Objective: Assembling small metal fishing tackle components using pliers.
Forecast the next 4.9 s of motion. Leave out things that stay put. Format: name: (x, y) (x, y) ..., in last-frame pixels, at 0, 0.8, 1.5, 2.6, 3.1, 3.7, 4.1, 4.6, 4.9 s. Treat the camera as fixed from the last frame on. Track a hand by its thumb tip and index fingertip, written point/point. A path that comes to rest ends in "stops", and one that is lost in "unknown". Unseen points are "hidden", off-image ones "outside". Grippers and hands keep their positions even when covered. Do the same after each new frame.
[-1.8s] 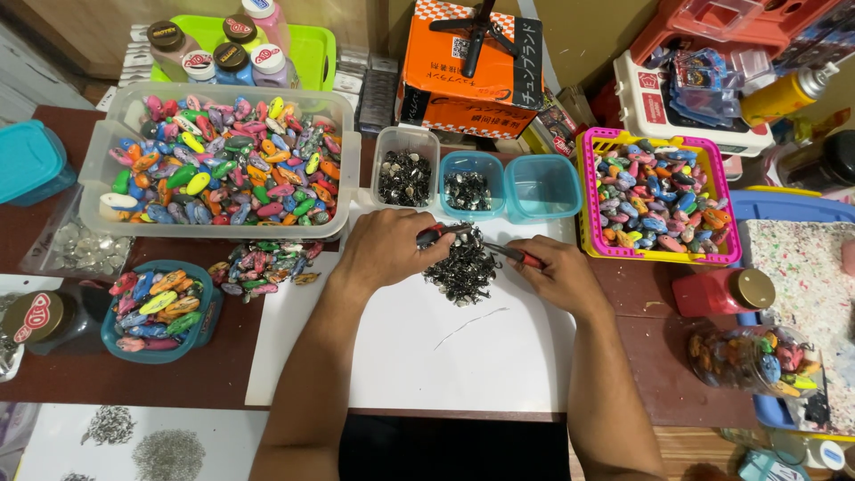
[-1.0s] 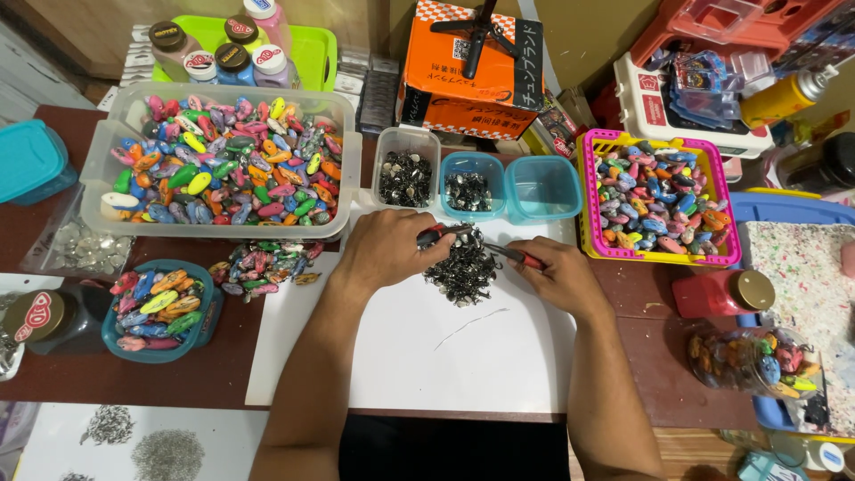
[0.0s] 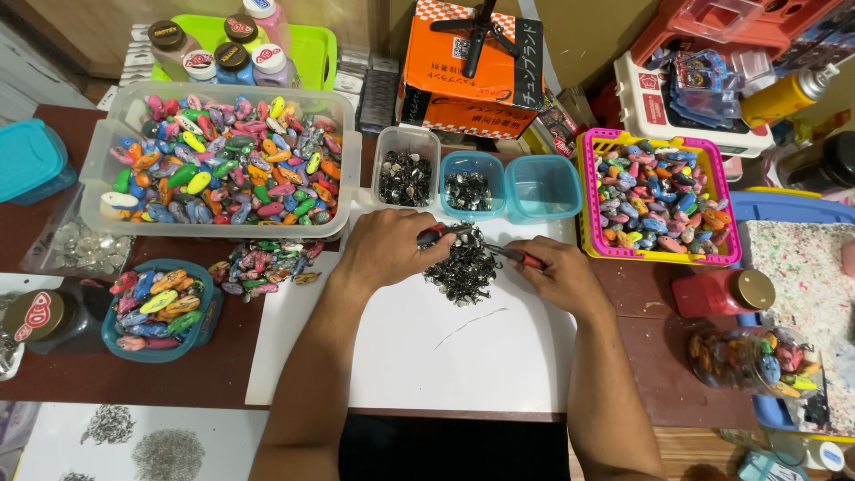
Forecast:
red and black pliers: (438, 232) (438, 232) (438, 236) (441, 241) (442, 241) (441, 244) (436, 232) (459, 234) (450, 227)
red and black pliers: (516, 254) (517, 254) (519, 258) (513, 262) (513, 264) (511, 268) (518, 259) (529, 261) (555, 232)
small metal swivel with spinner blade: (465, 235) (464, 236) (468, 240) (472, 250) (474, 253) (472, 255) (465, 235) (492, 239) (502, 233)
left hand: (452, 237)/(427, 243) (452, 237)/(424, 246) (452, 241)/(426, 248) (455, 247)/(421, 257) (454, 247)/(419, 257) (456, 247)/(419, 260) (453, 234)/(429, 245) (476, 239)/(452, 246) (476, 236)/(471, 231)
right hand: (512, 262)/(503, 248) (516, 265)/(505, 249) (531, 272)/(511, 252) (531, 277)/(510, 255) (530, 276)/(510, 255) (527, 281)/(519, 271) (526, 274)/(516, 262) (502, 245)/(500, 246) (516, 230)/(514, 237)

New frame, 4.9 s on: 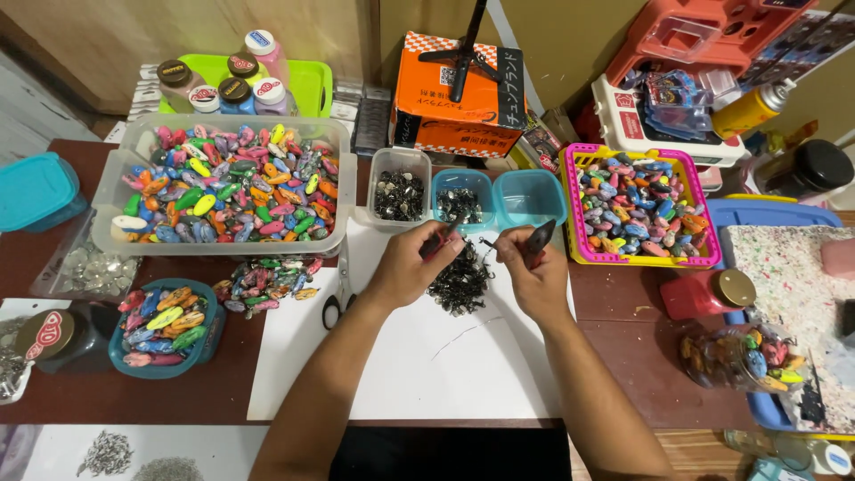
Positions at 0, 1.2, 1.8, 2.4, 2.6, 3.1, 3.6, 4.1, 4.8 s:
red and black pliers: (537, 240) (510, 269) (504, 274) stops
small metal swivel with spinner blade: (488, 243) (471, 259) stops
right hand: (500, 241)/(499, 247) (480, 260)/(481, 260) (476, 261)/(476, 264) (473, 265)/(477, 262) stops

